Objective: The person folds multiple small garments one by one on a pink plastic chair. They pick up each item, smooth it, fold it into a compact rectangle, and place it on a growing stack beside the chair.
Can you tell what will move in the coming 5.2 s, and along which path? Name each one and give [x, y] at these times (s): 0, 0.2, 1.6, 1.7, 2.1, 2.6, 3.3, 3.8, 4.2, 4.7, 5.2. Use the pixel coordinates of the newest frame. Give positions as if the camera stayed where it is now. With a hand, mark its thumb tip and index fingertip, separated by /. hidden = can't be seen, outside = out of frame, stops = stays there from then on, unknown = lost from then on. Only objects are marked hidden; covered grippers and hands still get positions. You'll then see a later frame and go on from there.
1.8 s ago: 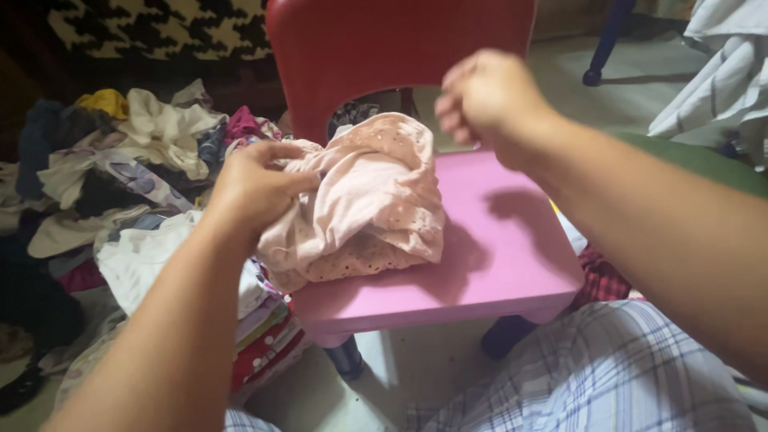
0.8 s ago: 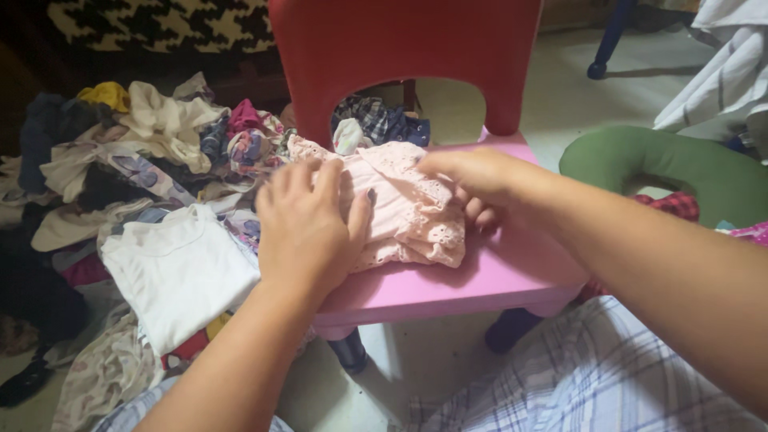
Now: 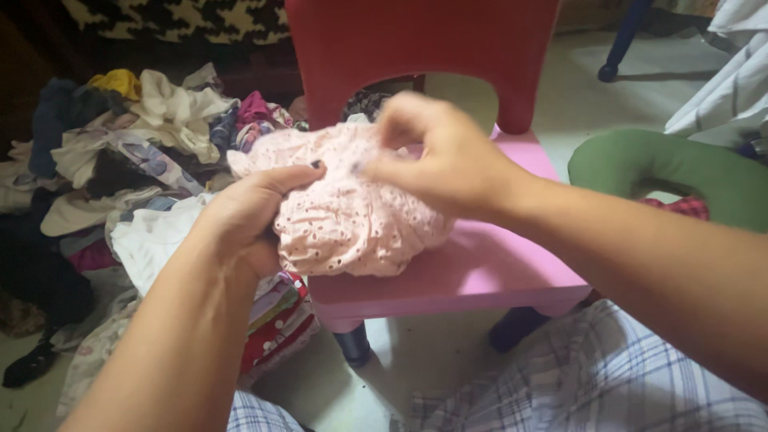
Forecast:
pale pink eyelet garment: [348, 202] [347, 185] [106, 238] [102, 249] [81, 269] [5, 302] [127, 351] [94, 338] stops
pink and blue checked garment: [250, 138] [250, 138] [250, 138] [250, 138] [250, 138] [250, 138] [250, 138] [250, 138] [250, 138] [274, 129] [278, 141]
cream patterned cloth: [94, 354] [94, 354] [173, 342] [178, 349] [18, 367] [28, 351] [41, 329] stops
left hand: [320, 168]/[342, 166] [308, 158]/[336, 159] [194, 347]/[152, 311] [190, 339]/[147, 314] [56, 265]/[119, 271] [8, 280]/[48, 260] [112, 361]/[123, 356] [189, 171]/[160, 147] [367, 174]/[325, 147] [296, 143]/[293, 141] [259, 124]/[250, 119]
right hand: [364, 173]/[377, 151] [380, 133]/[357, 153] [146, 205]/[142, 213] [139, 215]/[133, 220] [119, 232]/[116, 234] [55, 258]/[44, 235] [171, 239]/[170, 236] [255, 161]/[255, 157] [412, 136]/[413, 127] [397, 129]/[418, 144] [397, 130]/[415, 145]

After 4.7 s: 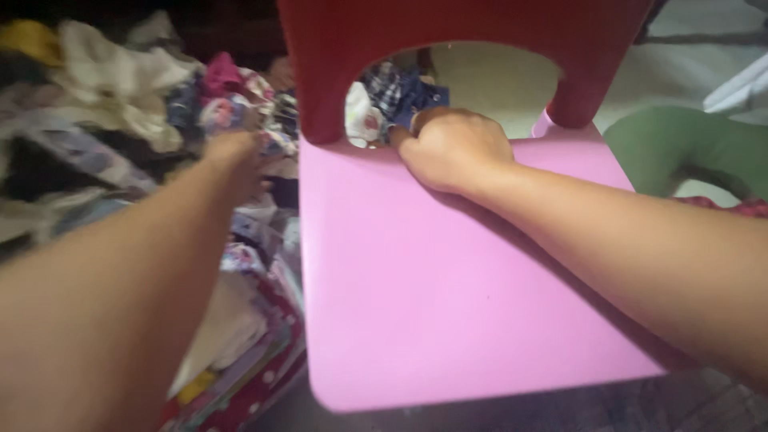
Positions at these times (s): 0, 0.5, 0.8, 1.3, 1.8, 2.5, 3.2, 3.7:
pink and blue checked garment: [230, 120] [237, 138] [340, 151] [468, 248] [421, 280] outside [467, 268] [530, 264]
left hand: [261, 137]/[257, 133] [208, 117]/[195, 110] [318, 80]/[308, 62] [388, 222]/[367, 183] [347, 202]/[328, 231] outside [451, 264]/[429, 211] [500, 252]/[477, 179]
right hand: [396, 134]/[421, 149] [396, 136]/[418, 152] [404, 99]/[398, 119] [518, 126]/[470, 155] [495, 125]/[478, 113] outside [547, 314]/[518, 283] [514, 350]/[498, 326]

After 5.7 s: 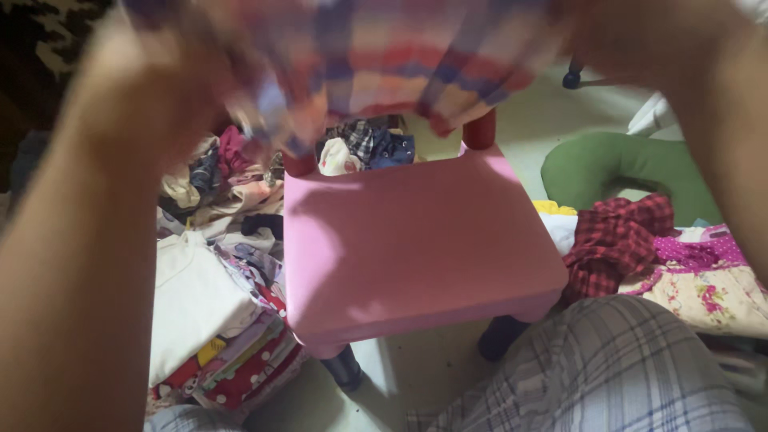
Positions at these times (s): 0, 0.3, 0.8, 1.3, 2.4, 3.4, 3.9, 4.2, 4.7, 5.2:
pink and blue checked garment: [384, 66] [385, 208] [387, 219] [396, 223] [402, 210] [402, 217] [406, 217] [440, 209] [429, 200] [402, 212]
left hand: [226, 78]/[232, 67] [269, 255]/[289, 229] [256, 241]/[260, 242] [350, 230]/[362, 182] [279, 185]/[267, 182] [377, 219]/[351, 180] [378, 223]/[338, 192] [428, 218]/[374, 199] [354, 131]/[376, 155] [363, 189]/[365, 153]

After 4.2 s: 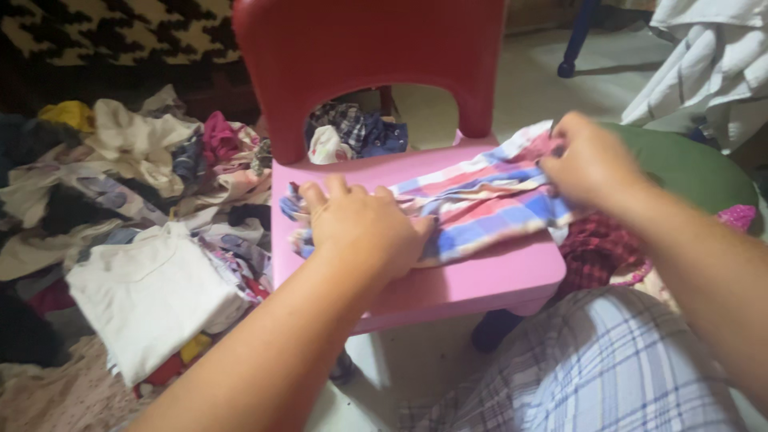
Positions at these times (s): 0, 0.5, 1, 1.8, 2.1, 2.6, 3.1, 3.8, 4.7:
pink and blue checked garment: [438, 206] [429, 197] [398, 209] [399, 215] [378, 205] [285, 243] outside [44, 401] [44, 401]
left hand: [427, 215]/[372, 195] [352, 125]/[375, 150] [360, 184]/[363, 147] [383, 210]/[358, 194] [324, 149]/[360, 206] [283, 213]/[301, 217] [33, 364]/[42, 358] [73, 404]/[8, 425] [186, 184]/[182, 174]
right hand: [545, 163]/[555, 145] [429, 121]/[424, 125] [420, 152]/[414, 130] [426, 209]/[420, 202] [387, 205]/[371, 180] [312, 283]/[304, 259] [357, 146]/[358, 149] [369, 163]/[373, 167] [373, 168]/[377, 172]

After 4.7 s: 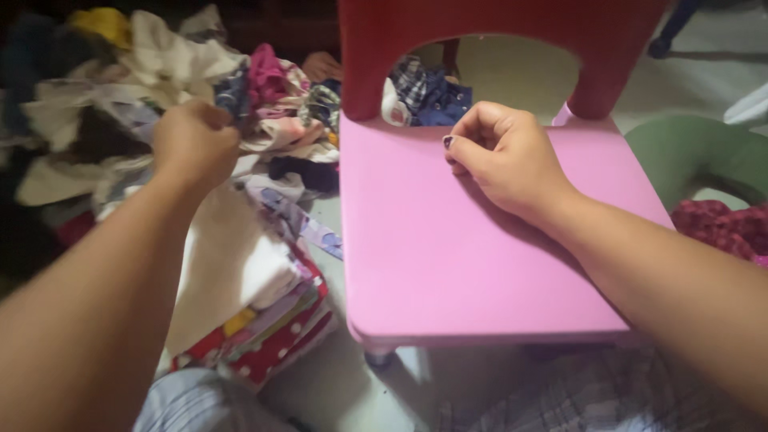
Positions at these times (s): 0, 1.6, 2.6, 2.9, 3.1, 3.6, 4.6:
blue garment with white-striped sleeves: [233, 94] [362, 69] [426, 197] [599, 122] [602, 148] [483, 199] [493, 190]
left hand: [224, 134]/[220, 122] outside [545, 119]/[534, 102] outside outside [321, 147]/[329, 154] [433, 186]/[413, 116]
right hand: [452, 144]/[456, 150] [409, 89]/outside [541, 91]/[495, 107] [594, 136]/[548, 144] [629, 138]/[588, 141] [619, 57]/[614, 58] [550, 121]/[559, 71]

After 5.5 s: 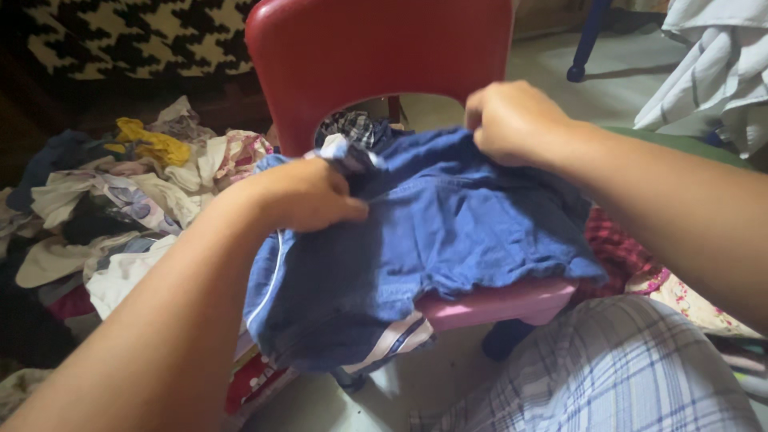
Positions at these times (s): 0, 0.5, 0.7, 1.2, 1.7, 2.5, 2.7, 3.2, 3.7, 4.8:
blue garment with white-striped sleeves: [414, 234] [412, 226] [403, 224] [406, 225] [410, 223] [414, 216] [406, 115] [425, 257] [421, 246] [414, 240]
left hand: [357, 210]/[337, 205] [377, 270]/[365, 245] [390, 356]/[374, 282] [324, 261]/[329, 259] [314, 305]/[327, 283] [259, 270]/[273, 264] [204, 134]/[215, 122] [234, 351]/[261, 339] [264, 262]/[259, 271] [297, 176]/[273, 176]
right hand: [477, 135]/[470, 129] [494, 222]/[503, 198] [544, 302]/[523, 248] [566, 229]/[548, 206] [580, 183]/[554, 182] [613, 211]/[595, 211] [621, 134]/[607, 128] [697, 220]/[665, 218] [596, 181]/[582, 191] [531, 160]/[511, 148]

